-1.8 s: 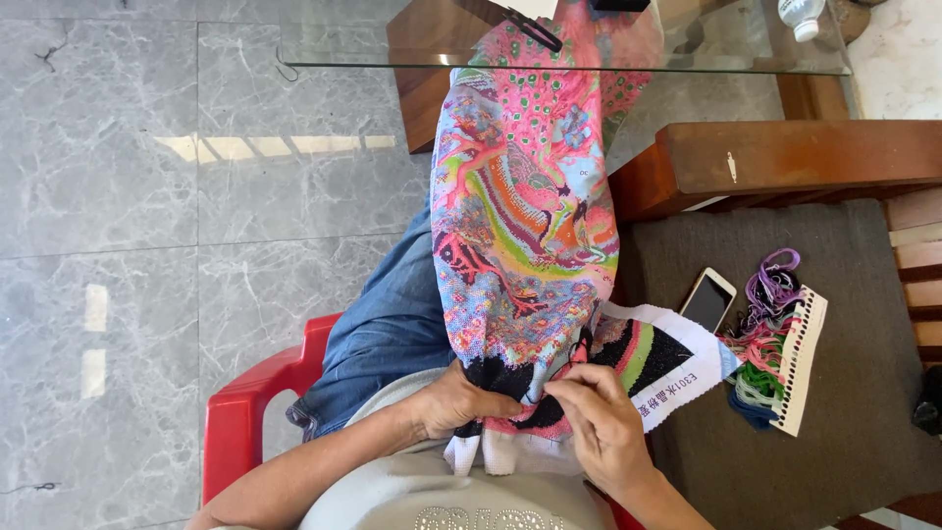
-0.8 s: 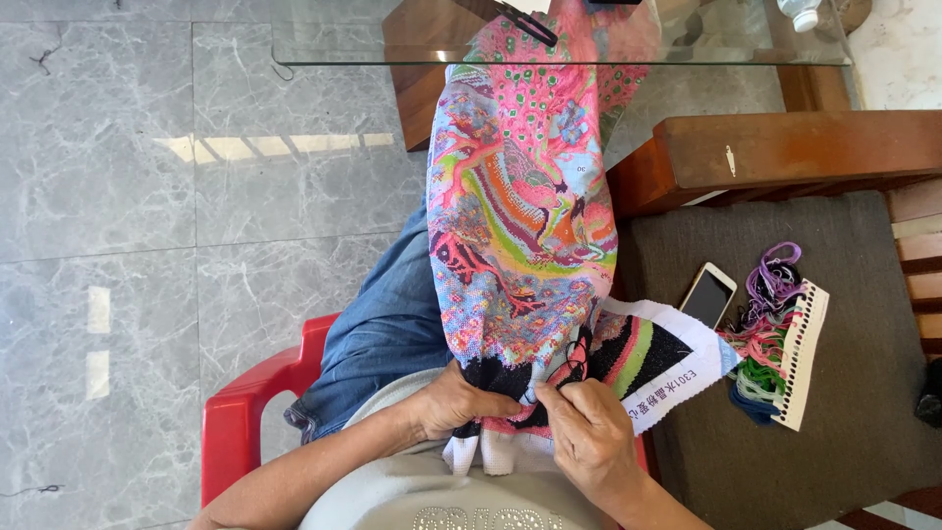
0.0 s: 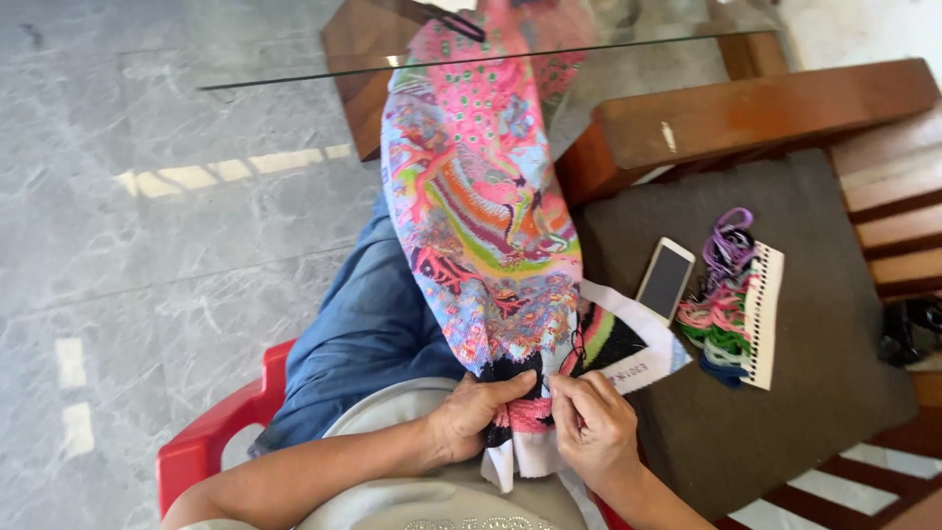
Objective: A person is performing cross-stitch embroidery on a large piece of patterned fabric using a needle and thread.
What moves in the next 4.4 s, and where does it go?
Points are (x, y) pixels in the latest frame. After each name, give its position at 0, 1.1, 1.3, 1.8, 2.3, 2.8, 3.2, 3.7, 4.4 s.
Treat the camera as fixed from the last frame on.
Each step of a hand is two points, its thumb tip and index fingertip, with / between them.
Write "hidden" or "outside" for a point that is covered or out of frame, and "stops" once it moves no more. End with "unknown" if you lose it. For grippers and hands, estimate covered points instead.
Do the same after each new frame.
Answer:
needle with black thread: (548, 378) (542, 382) (545, 391) (536, 376) (547, 308) (810, 167) (634, 362) (537, 381) (538, 378)
left hand: (534, 378)/(535, 372) (537, 381)/(548, 382) (540, 398)/(540, 372) (538, 405)/(535, 365) (534, 404)/(532, 356) (533, 403)/(532, 367) (528, 383)/(527, 354) (529, 393)/(530, 358) (525, 381)/(529, 361)
right hand: (561, 386)/(551, 378) (547, 386)/(559, 375) (553, 392)/(556, 385) (538, 386)/(540, 367) (540, 310)/(534, 323) (886, 162)/(868, 158) (638, 373)/(636, 367) (552, 389)/(544, 375) (548, 385)/(545, 373)

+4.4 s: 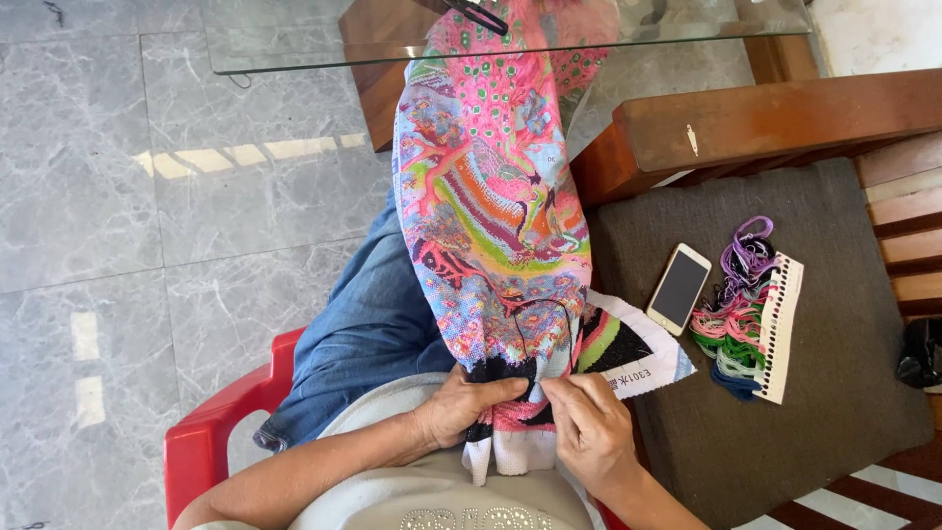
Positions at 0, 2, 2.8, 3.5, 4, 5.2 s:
left hand: (525, 385)/(530, 364) (531, 397)/(534, 358) (531, 403)/(531, 382) (533, 403)/(534, 375) (533, 403)/(533, 376) (530, 371)/(539, 369)
right hand: (549, 389)/(546, 377) (685, 502)/(705, 528) (547, 398)/(533, 388) (555, 393)/(544, 382) (558, 394)/(547, 383) (555, 382)/(542, 370)

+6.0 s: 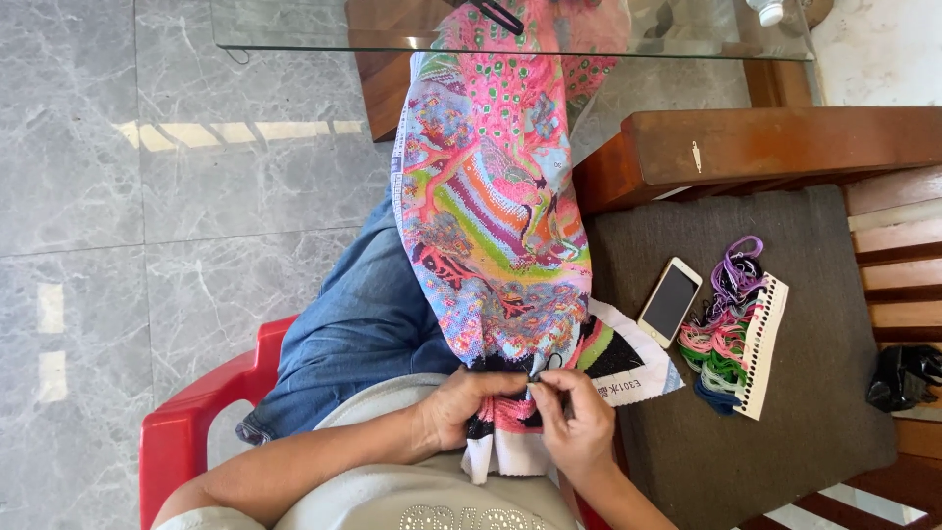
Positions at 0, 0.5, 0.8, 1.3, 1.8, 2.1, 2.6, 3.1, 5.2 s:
needle with black thread: (531, 380) (528, 386) (523, 376) (830, 243) (533, 383) (527, 383) (526, 382) (522, 382) (568, 398)
left hand: (524, 385)/(529, 377) (527, 411)/(525, 374) (526, 414)/(523, 372) (517, 407)/(519, 364) (518, 393)/(523, 358) (517, 393)/(522, 358) (517, 390)/(519, 360) (512, 382)/(515, 366) (519, 405)/(521, 383)
right hand: (537, 389)/(542, 382) (531, 392)/(535, 386) (523, 379)/(527, 376) (886, 235)/(863, 256) (549, 394)/(542, 385) (541, 394)/(535, 378) (545, 390)/(535, 381) (532, 388)/(529, 385) (593, 424)/(582, 413)

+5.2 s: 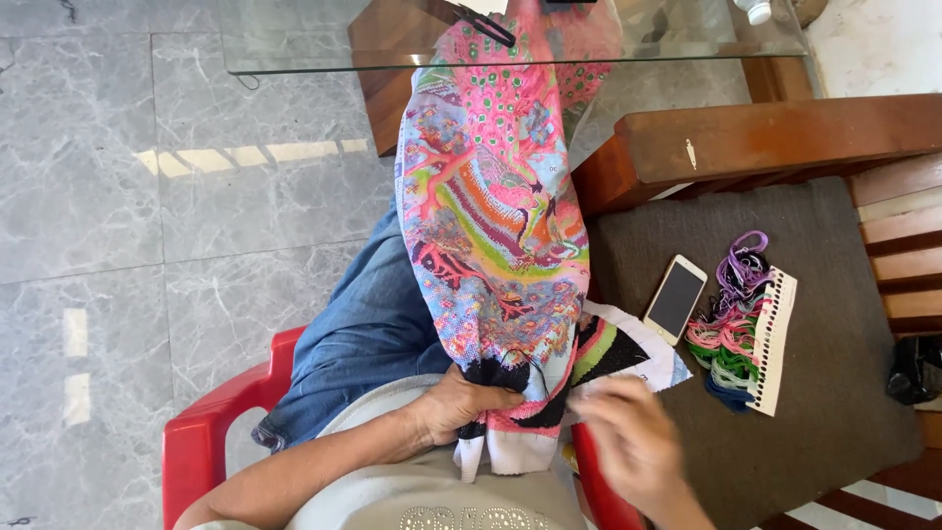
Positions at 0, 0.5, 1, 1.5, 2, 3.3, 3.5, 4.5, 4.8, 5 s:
needle with black thread: (571, 395) (682, 381) (691, 382) (533, 382) (534, 386) (531, 377) stops
left hand: (523, 403)/(524, 382) (521, 397)/(522, 371) (527, 382)/(520, 342) (523, 388)/(523, 362) (525, 393)/(526, 365) (520, 379)/(527, 379) stops
right hand: (597, 419)/(585, 408) (685, 395)/(685, 392) (693, 397)/(686, 390) (543, 390)/(541, 376) (548, 394)/(540, 383) (541, 389)/(536, 376) (540, 389)/(534, 376) (541, 393)/(534, 378) (541, 391)/(532, 381) (536, 386)/(537, 382)

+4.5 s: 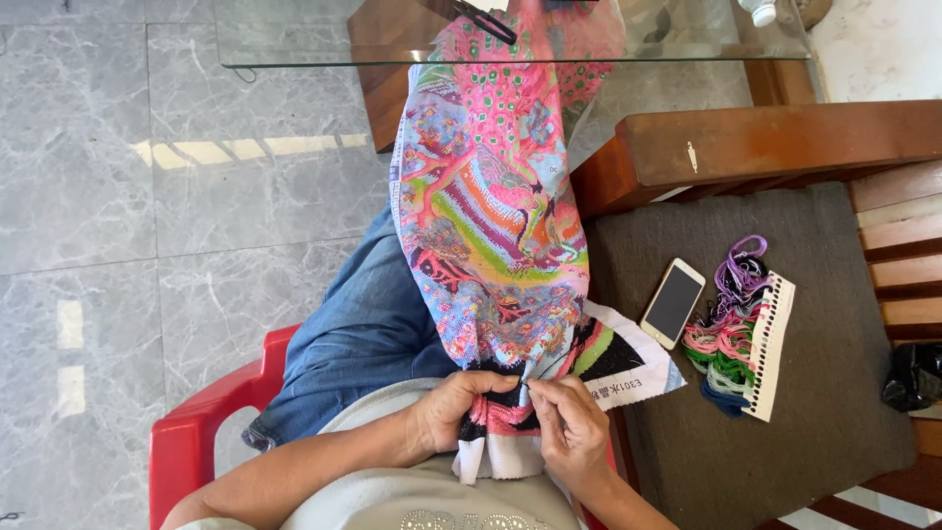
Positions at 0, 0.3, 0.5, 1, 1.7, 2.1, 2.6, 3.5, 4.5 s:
needle with black thread: (525, 381) (524, 382) (524, 382) (494, 379) (577, 276) (706, 266) (494, 382) stops
left hand: (515, 384)/(530, 390) (515, 387)/(529, 390) (517, 388)/(525, 385) (491, 400)/(493, 365) (483, 405)/(491, 355) (483, 404)/(489, 358) (485, 394)/(488, 359) (481, 384)/(487, 354) (489, 404)/(492, 363)
right hand: (537, 396)/(530, 381) (537, 394)/(529, 383) (532, 389)/(533, 385) (499, 384)/(501, 388) (590, 256)/(590, 255) (717, 269)/(722, 265) (506, 390)/(500, 377) (503, 387)/(498, 380) (495, 390)/(497, 381)

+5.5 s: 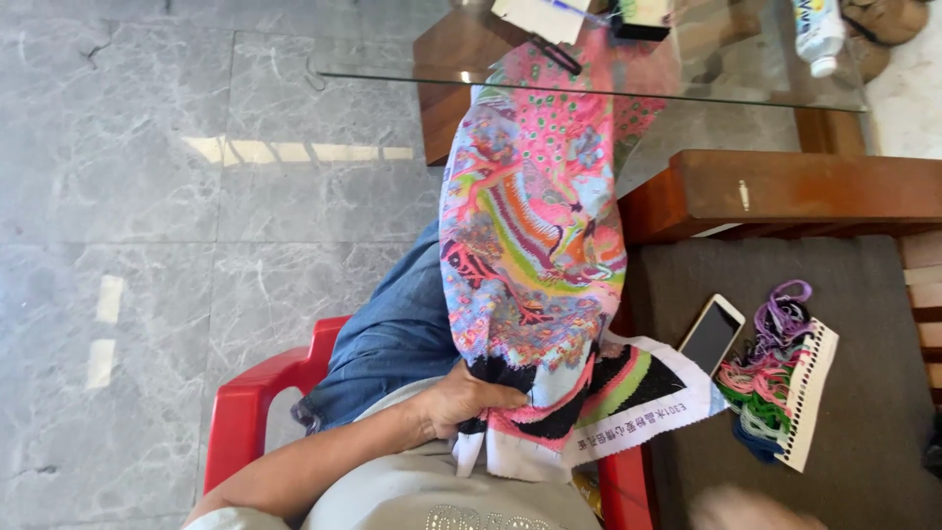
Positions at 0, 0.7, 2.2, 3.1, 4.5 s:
needle with black thread: hidden (558, 391) (559, 383) (558, 391) (734, 275)
left hand: (528, 402)/(538, 370) (544, 406)/(547, 379) (544, 382)/(555, 390) (543, 406)/(550, 385) (529, 409)/(536, 367)
right hand: (698, 513)/(678, 480) (565, 403)/(561, 392) (570, 399)/(564, 389) (562, 409)/(564, 382) (759, 265)/(752, 264)

